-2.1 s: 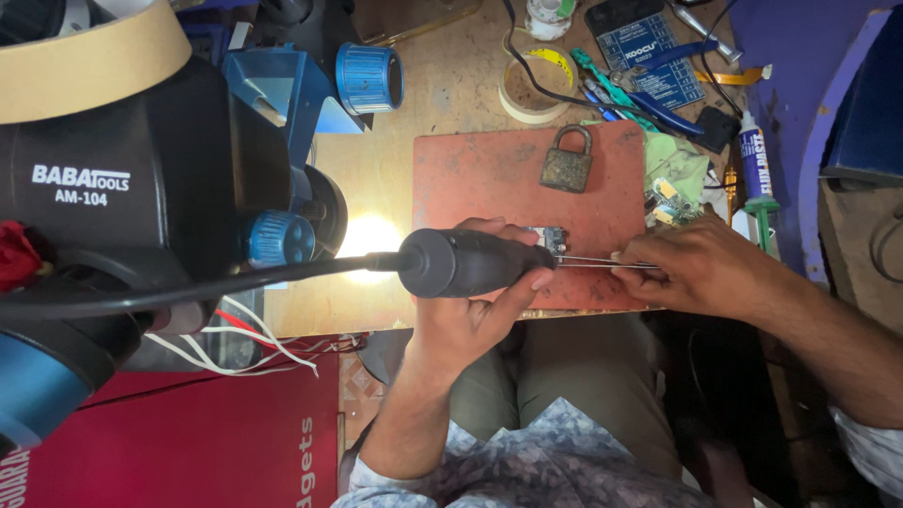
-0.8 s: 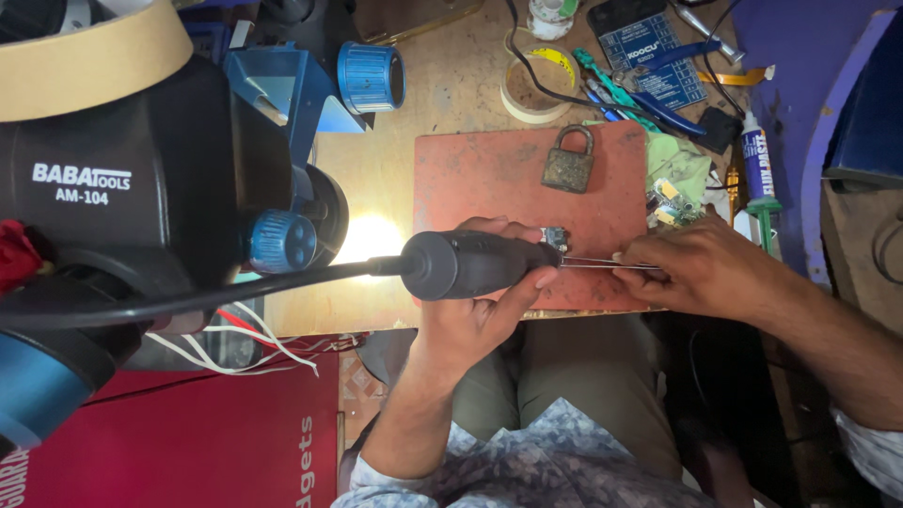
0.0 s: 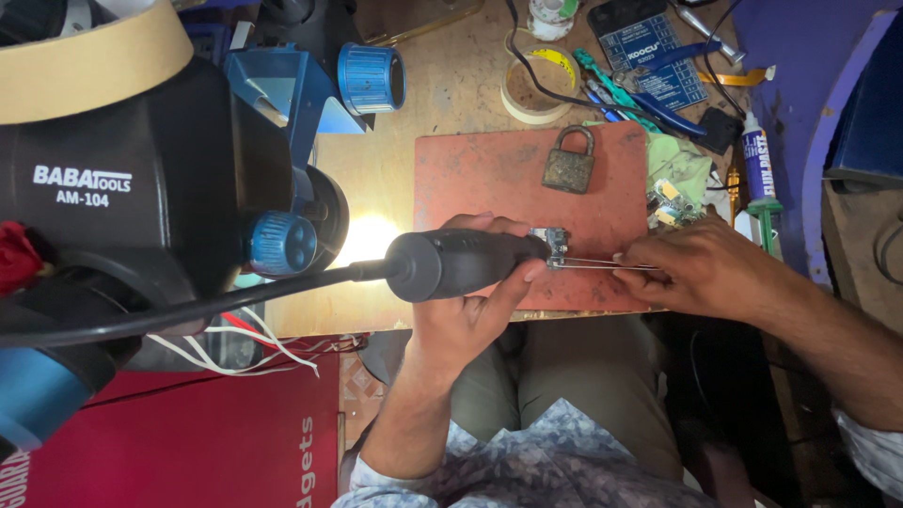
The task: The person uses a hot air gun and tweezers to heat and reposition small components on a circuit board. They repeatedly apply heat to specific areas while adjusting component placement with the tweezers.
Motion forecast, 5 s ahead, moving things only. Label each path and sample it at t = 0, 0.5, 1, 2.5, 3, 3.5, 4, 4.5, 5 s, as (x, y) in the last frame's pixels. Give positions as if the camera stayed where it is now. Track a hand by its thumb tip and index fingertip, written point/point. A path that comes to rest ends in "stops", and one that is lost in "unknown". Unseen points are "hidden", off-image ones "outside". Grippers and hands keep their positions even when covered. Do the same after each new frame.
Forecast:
black hot air gun: (463, 262) (455, 267) (430, 300) (411, 331) (411, 332) (405, 333) (397, 317) stops
metal tweezers: (611, 264) (613, 264) (624, 232) (634, 232) (633, 231) (636, 220) (625, 243) (625, 248) (617, 258)
left hand: (537, 270)/(490, 215) (528, 271)/(484, 220) (507, 290)/(455, 243) (489, 312)/(428, 276) (489, 312)/(426, 275) (485, 310)/(415, 279) (468, 305)/(387, 280) (467, 306)/(386, 281) (477, 307)/(400, 278)
right hand: (625, 280)/(635, 268) (626, 280)/(632, 266) (651, 245)/(650, 241) (652, 251)/(655, 219) (649, 251)/(651, 221) (650, 243)/(658, 217) (640, 258)/(639, 235) (637, 263)/(635, 242) (629, 276)/(625, 252)

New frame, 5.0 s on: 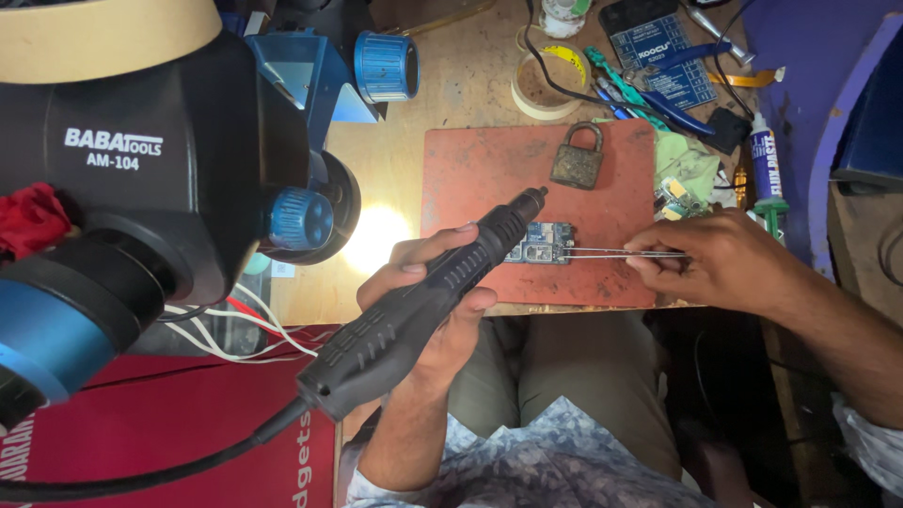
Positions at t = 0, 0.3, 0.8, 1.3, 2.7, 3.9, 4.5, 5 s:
black hot air gun: (416, 308) (418, 309) (422, 314) (422, 314) (450, 310) (458, 301) (465, 300) (465, 299)
left hand: (493, 296)/(416, 265) (492, 299)/(419, 267) (499, 302)/(429, 268) (501, 301)/(431, 268) (532, 293)/(470, 259) (532, 289)/(483, 250) (546, 287)/(495, 249) (543, 286)/(493, 249)

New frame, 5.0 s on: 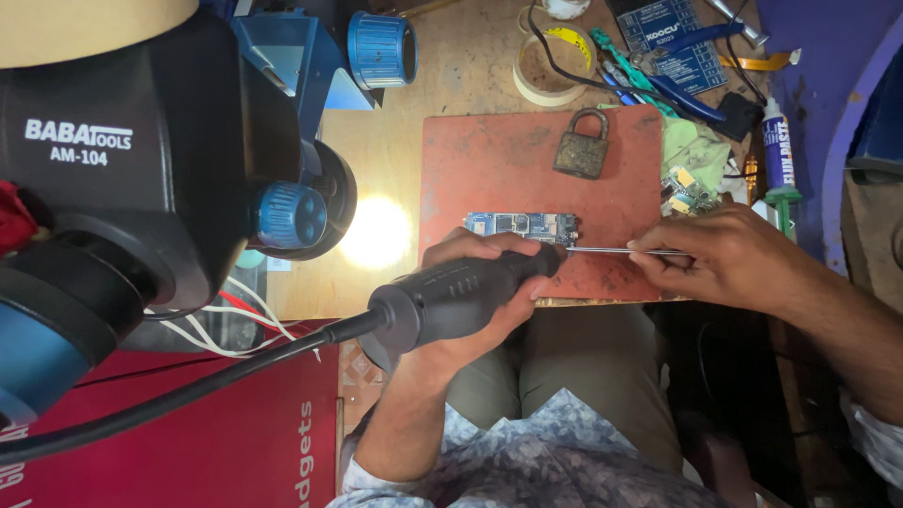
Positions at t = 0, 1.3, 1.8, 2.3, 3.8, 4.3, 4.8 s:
black hot air gun: (463, 295) (463, 297) (462, 296) (403, 326) (392, 333) stops
left hand: (543, 281)/(492, 244) (544, 287)/(493, 250) (544, 284)/(491, 245) (477, 294)/(401, 281) stops

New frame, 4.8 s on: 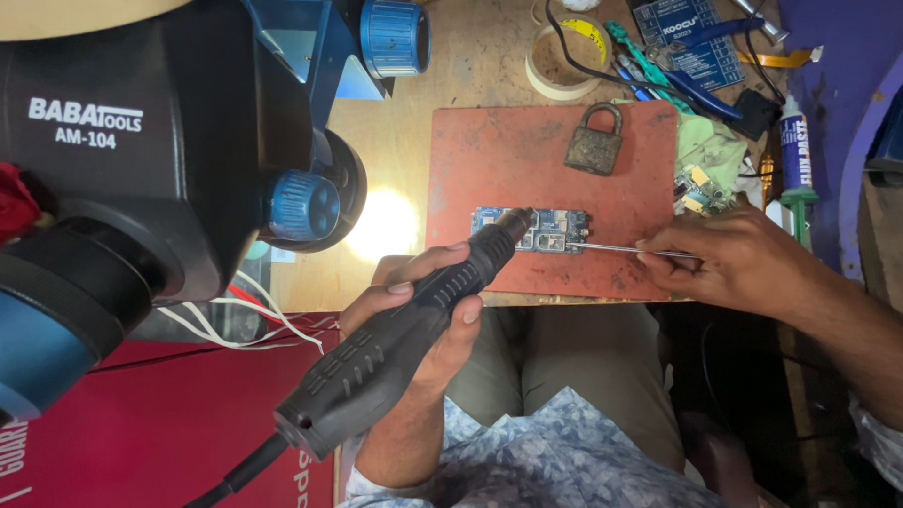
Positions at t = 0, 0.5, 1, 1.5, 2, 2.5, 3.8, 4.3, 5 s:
black hot air gun: (402, 332) (409, 329) (455, 315) (465, 298) (498, 283) (518, 248) stops
left hand: (481, 296)/(403, 282) (493, 297)/(418, 284) (536, 294)/(478, 260) (550, 284)/(499, 246) (577, 262)/(536, 224) (594, 258)/(565, 215) (598, 264)/(567, 217) (595, 269)/(565, 223) (596, 261)/(561, 210)

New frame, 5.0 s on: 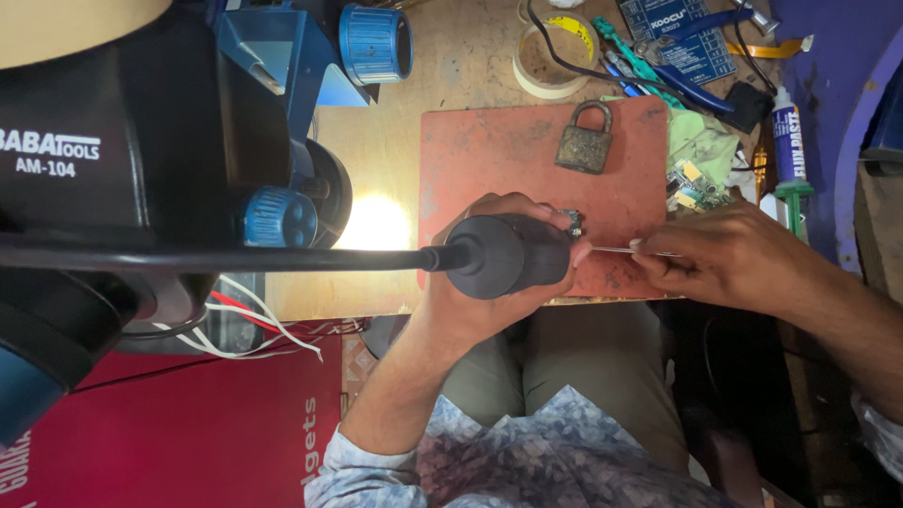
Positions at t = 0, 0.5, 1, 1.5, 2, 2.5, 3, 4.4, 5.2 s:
black hot air gun: (509, 254) (510, 253) (508, 254) (508, 255) (452, 296) (424, 314) (419, 316) (401, 341) (423, 269)
metal tweezers: (636, 251) (635, 250) (632, 251) (632, 251) (625, 250) (629, 244) (629, 248) (632, 213) (672, 182)
left hand: (583, 261)/(546, 211) (577, 267)/(548, 222) (577, 262)/(545, 220) (576, 263)/(546, 224) (543, 260)/(488, 224) (514, 274)/(456, 240) (509, 280)/(443, 246) (489, 296)/(417, 276) (527, 243)/(460, 200)
right hand: (648, 272)/(650, 254) (650, 273)/(649, 252) (648, 273)/(648, 255) (645, 277)/(651, 256) (648, 269)/(648, 252) (648, 256)/(655, 242) (646, 264)/(650, 248) (644, 227)/(647, 208) (668, 197)/(670, 176)

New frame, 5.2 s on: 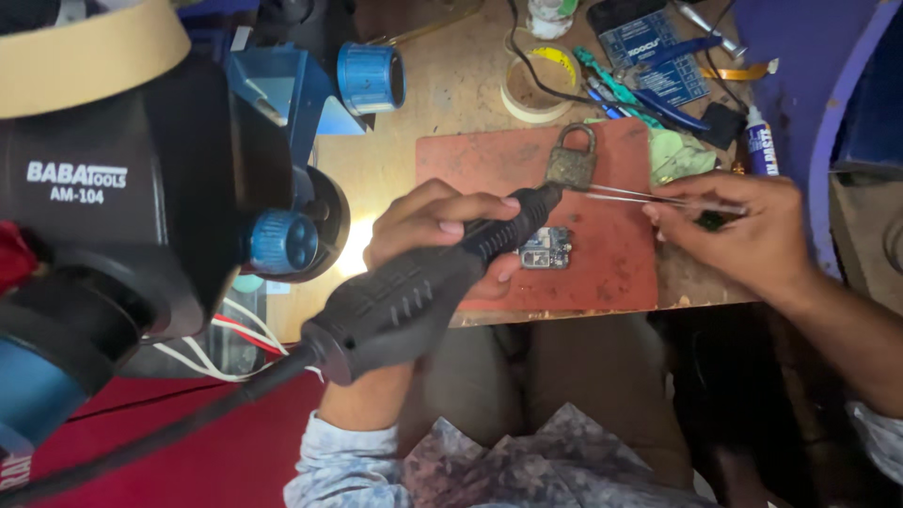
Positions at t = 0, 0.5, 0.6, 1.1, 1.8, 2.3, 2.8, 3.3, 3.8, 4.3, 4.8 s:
black hot air gun: (427, 285) (417, 257) (418, 263) stops
metal tweezers: (663, 200) (669, 210) (671, 221) (671, 218) (691, 226) (674, 233) (691, 216) (686, 229) (679, 228) (682, 239) (690, 220)
tiny electronic component: hidden hidden hidden (586, 193) (580, 214) (578, 209) (575, 188) (575, 188) (577, 189) stops
left hand: (526, 260)/(462, 219) (517, 243)/(444, 198) (521, 246)/(450, 202) stops
right hand: (659, 215)/(661, 195) (661, 225)/(668, 204) (658, 233)/(664, 211) (655, 228)/(669, 204) (660, 233)/(671, 212) (658, 243)/(657, 227) (665, 224)/(677, 204) (661, 236)/(668, 216) (657, 235)/(664, 214) (657, 248)/(661, 232) (670, 229)/(674, 215)

